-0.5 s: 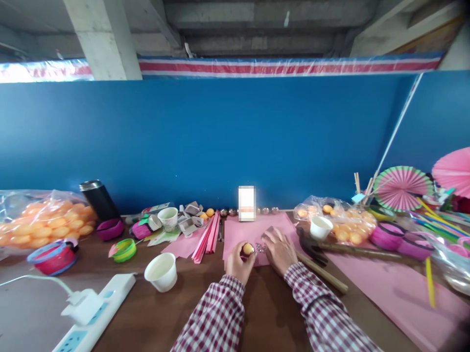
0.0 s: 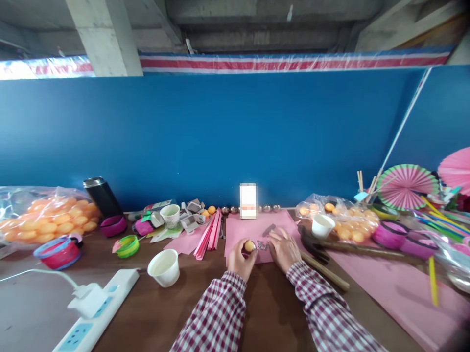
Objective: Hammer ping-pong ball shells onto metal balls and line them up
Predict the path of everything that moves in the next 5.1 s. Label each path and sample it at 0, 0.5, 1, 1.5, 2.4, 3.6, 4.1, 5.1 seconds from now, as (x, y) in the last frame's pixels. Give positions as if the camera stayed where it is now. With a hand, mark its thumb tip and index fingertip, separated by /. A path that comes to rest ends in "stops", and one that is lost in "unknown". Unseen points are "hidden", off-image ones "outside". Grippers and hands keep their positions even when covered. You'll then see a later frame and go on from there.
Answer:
right hand: (272, 242)/(267, 240) (271, 243)/(266, 239) (270, 243)/(265, 238) (267, 244)/(265, 242) (268, 244)/(266, 245) (267, 243)/(264, 242) (261, 244)/(260, 249) (259, 243)/(259, 246)

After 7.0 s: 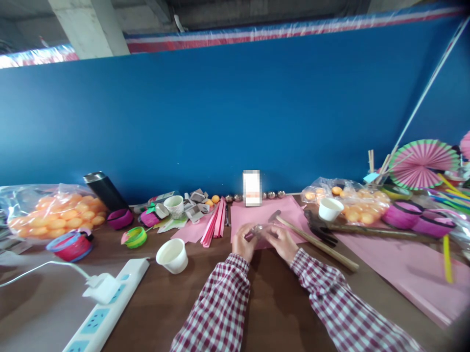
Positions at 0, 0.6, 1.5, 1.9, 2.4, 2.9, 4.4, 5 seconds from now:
left hand: (261, 236)/(259, 225) (261, 236)/(260, 224) (255, 237)/(260, 226) (255, 237)/(260, 226) (255, 237)/(262, 226) (257, 238)/(264, 226) (258, 228)/(258, 225) (255, 227)/(256, 222)
right hand: (262, 233)/(260, 235) (262, 233)/(260, 235) (262, 234)/(262, 234) (261, 235)/(259, 229) (261, 235)/(259, 229) (263, 234)/(260, 229) (264, 236)/(260, 223) (262, 236)/(259, 222)

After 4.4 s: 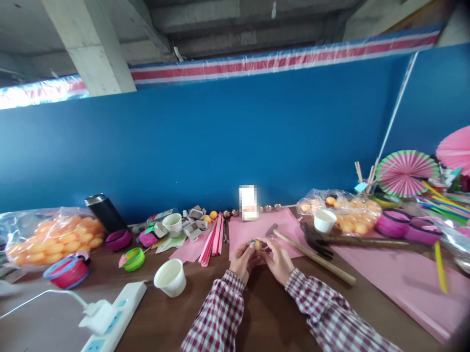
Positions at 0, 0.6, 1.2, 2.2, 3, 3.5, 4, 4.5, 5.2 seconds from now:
orange ping-pong ball partly covered in metal: (256, 245) (255, 247) (252, 244) (240, 240) (240, 242) (242, 243) (242, 243) (242, 244) hidden
small wooden-handled hammer: (308, 253) (308, 253) (308, 253) (308, 250) (294, 255) (287, 259) stops
left hand: (254, 244)/(255, 240) (252, 243)/(253, 238) (249, 241)/(249, 236) (247, 244)/(237, 234) (246, 246)/(240, 236) stops
right hand: (261, 252)/(257, 239) (258, 252)/(255, 238) (277, 241)/(273, 231) (289, 239)/(286, 235) (273, 247)/(270, 239) (270, 251)/(263, 237) stops

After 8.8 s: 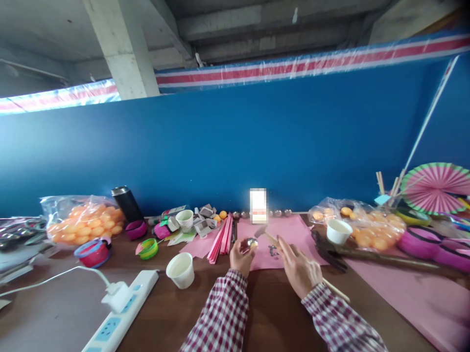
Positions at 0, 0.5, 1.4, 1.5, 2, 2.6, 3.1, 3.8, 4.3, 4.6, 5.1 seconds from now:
orange ping-pong ball partly covered in metal: (252, 244) (251, 244) (250, 244) (250, 243) (253, 244) (254, 245) (254, 244) (255, 246) (261, 242) (265, 246) (266, 245)
small wooden-handled hammer: (299, 261) (299, 263) (298, 262) (297, 262) (326, 259) (324, 262) stops
left hand: (257, 247)/(250, 239) (256, 246)/(248, 237) (254, 245)/(249, 239) (255, 245)/(251, 238) (256, 245)/(251, 239) (258, 246)/(253, 239) (258, 247)/(253, 240) (259, 250)/(254, 240) (263, 245)/(259, 237) stops
right hand: (281, 253)/(277, 237) (281, 253)/(277, 238) (279, 253)/(275, 238) (279, 253)/(276, 238) (309, 245)/(300, 235) (292, 248)/(280, 238) (294, 251)/(286, 248) (295, 246)/(289, 245) (281, 241)/(278, 246) stops

